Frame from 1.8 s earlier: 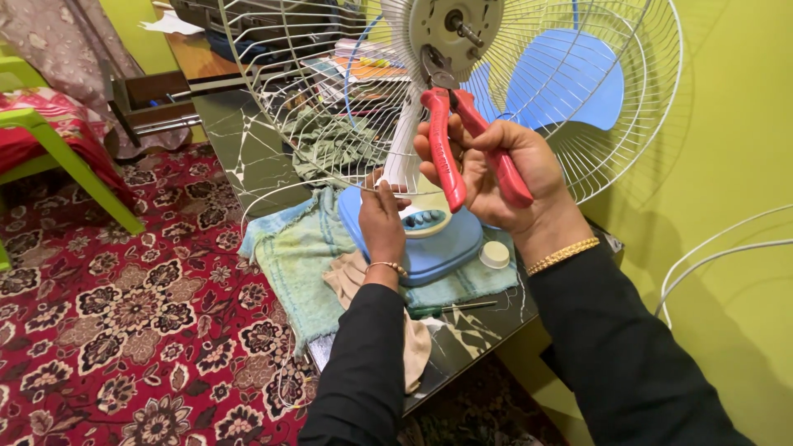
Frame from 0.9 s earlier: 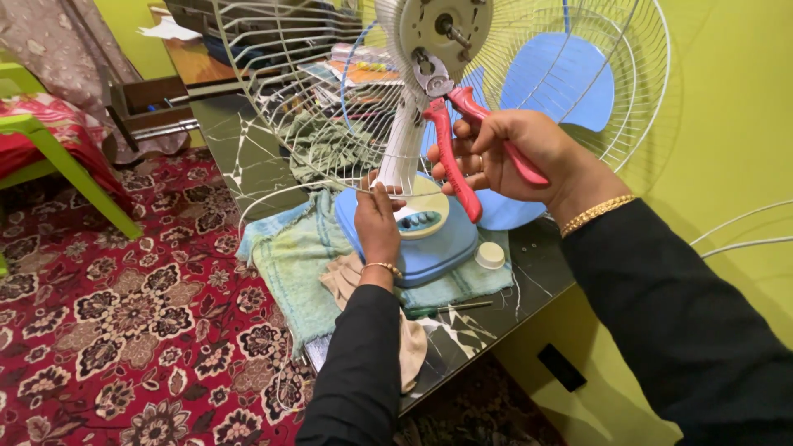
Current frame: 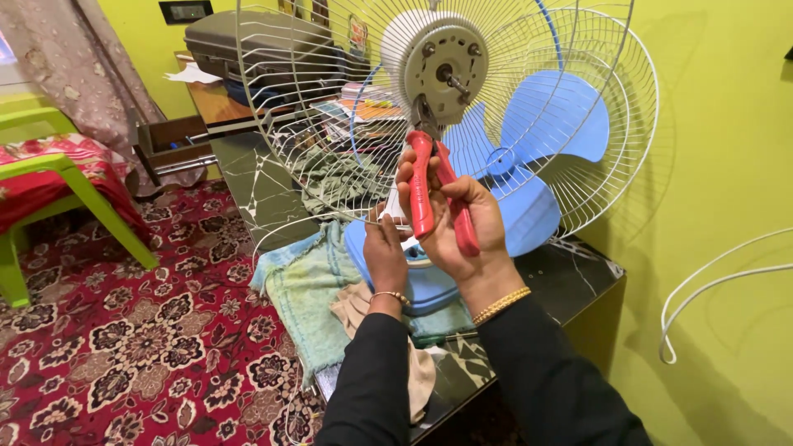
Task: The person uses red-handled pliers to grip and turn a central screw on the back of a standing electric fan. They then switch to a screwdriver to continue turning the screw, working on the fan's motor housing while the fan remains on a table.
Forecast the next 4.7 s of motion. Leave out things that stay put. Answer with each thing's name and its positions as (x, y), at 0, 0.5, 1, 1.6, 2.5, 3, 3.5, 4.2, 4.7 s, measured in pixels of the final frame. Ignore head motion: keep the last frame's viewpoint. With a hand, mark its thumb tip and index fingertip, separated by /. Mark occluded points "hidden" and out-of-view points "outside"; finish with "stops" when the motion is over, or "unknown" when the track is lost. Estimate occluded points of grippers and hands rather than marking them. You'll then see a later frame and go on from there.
right hand: (447, 187)/(429, 157) (457, 190)/(428, 175) (466, 184)/(421, 154) (448, 190)/(435, 161) (457, 195)/(415, 159) (456, 193)/(427, 160) (452, 189)/(422, 139) (461, 196)/(429, 179) (465, 190)/(431, 159)

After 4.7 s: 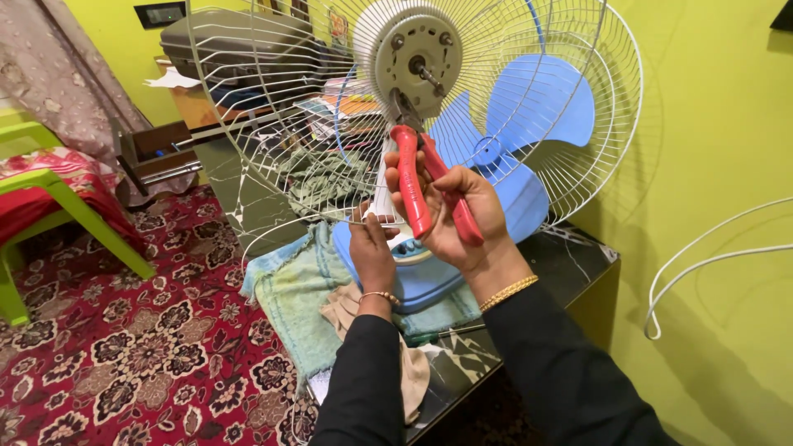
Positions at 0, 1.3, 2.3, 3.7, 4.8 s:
right hand: (442, 180)/(404, 150) (434, 186)/(403, 172) (438, 180)/(395, 144) (438, 185)/(399, 156) (437, 193)/(394, 160)

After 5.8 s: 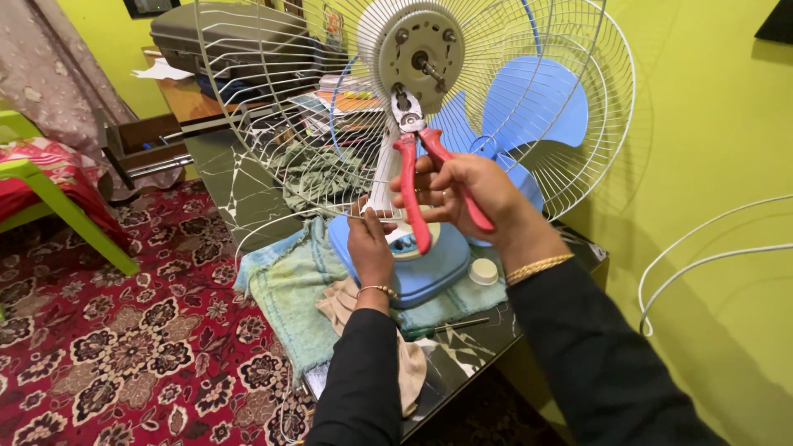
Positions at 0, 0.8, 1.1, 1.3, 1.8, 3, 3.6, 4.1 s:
red-handled pliers: (424, 161) (414, 148) (414, 150) (435, 157) (421, 161) (441, 154) (420, 157) (435, 164)
right hand: (444, 178)/(415, 168) (435, 169)/(393, 130) (430, 170)/(411, 152) (451, 175)/(425, 164) (445, 174)/(397, 146) (462, 167)/(427, 154) (441, 176)/(406, 152) (443, 185)/(415, 167)

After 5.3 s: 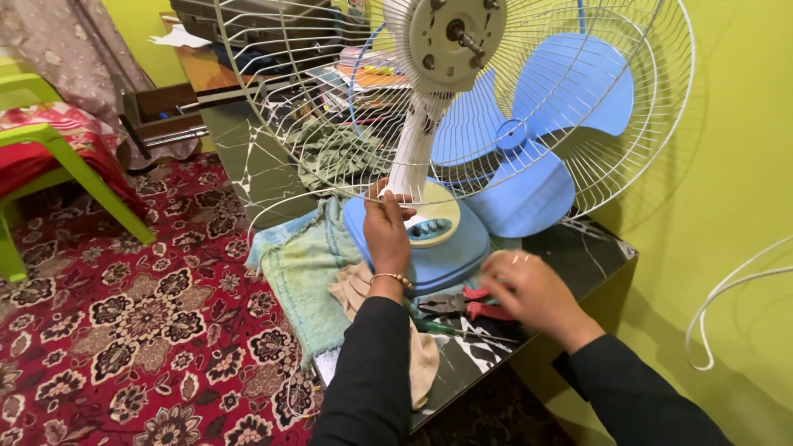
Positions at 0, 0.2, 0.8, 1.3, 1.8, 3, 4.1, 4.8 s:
right hand: (481, 284)/(486, 276) (462, 174)/(472, 172) (423, 50)/(439, 57) (442, 63)/(446, 53) (431, 49)/(447, 65) (444, 53)/(444, 45) (452, 64)/(453, 60) (444, 61)/(450, 58)

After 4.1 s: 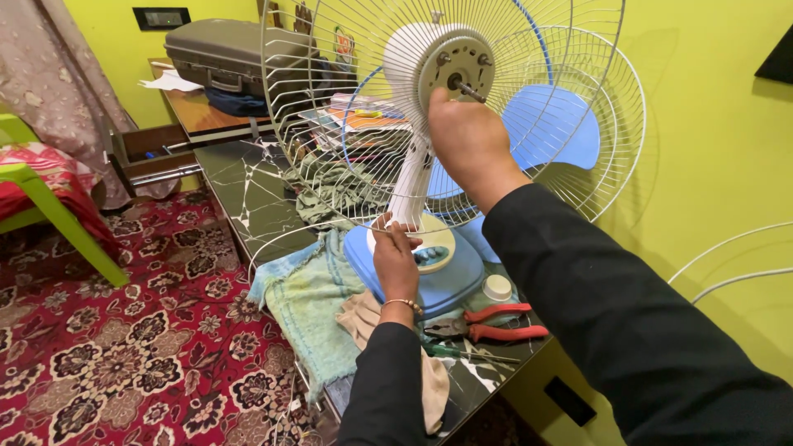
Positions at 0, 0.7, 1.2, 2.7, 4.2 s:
left hand: (395, 223)/(393, 214) (395, 224)/(393, 216) (394, 227)/(391, 217) (391, 231)/(388, 222) (385, 237)/(381, 228)
right hand: (447, 116)/(448, 113) (440, 114)/(445, 111) (444, 117)/(446, 110) (427, 117)/(426, 103) (425, 132)/(423, 120)

